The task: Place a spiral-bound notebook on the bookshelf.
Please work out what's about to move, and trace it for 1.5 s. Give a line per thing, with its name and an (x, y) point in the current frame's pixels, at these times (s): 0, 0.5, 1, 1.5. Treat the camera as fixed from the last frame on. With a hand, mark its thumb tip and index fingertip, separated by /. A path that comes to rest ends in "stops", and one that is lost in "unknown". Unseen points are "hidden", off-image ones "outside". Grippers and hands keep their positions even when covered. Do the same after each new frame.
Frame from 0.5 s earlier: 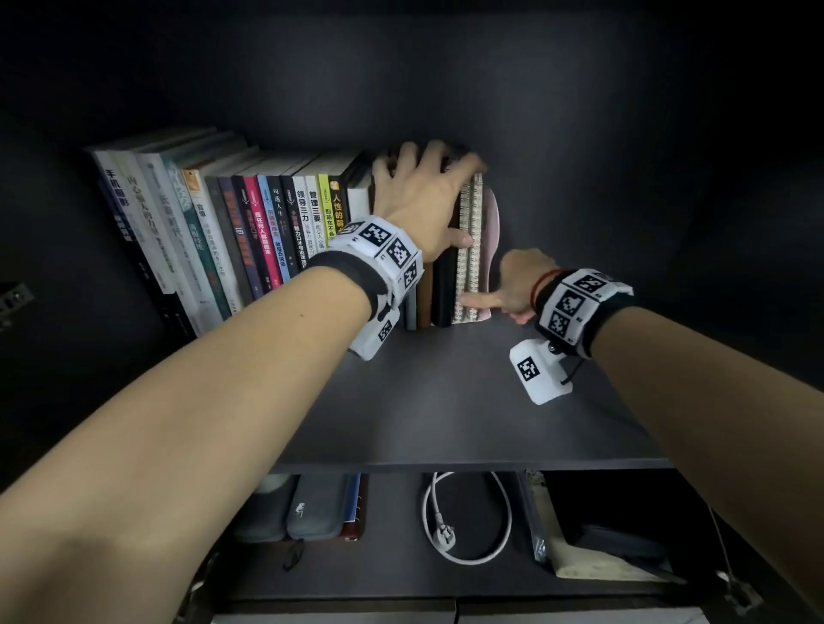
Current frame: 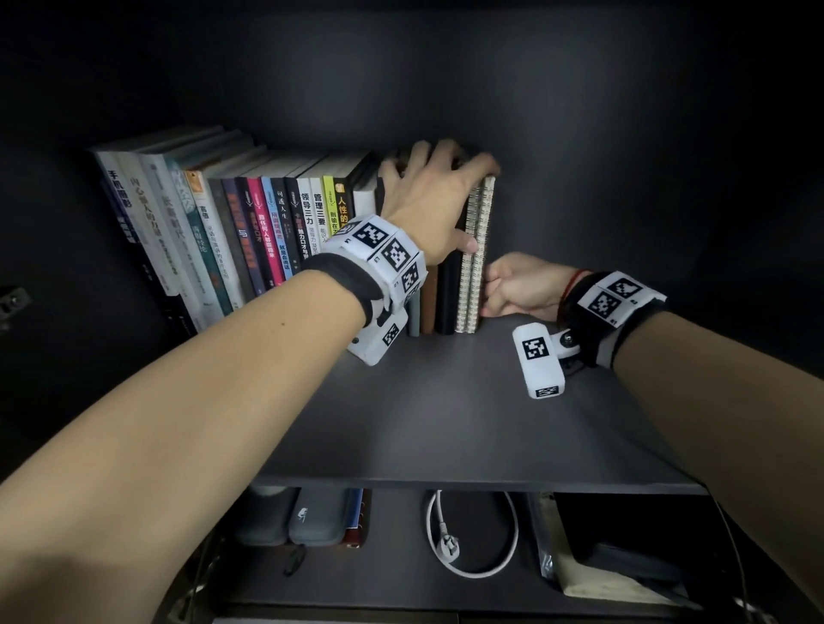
left hand: (473, 247)/(482, 174) (468, 259)/(477, 170) (442, 272)/(450, 147) (426, 291)/(427, 157)
right hand: (495, 317)/(469, 308) (459, 314)/(486, 301) (425, 286)/(490, 202) (441, 278)/(502, 199)

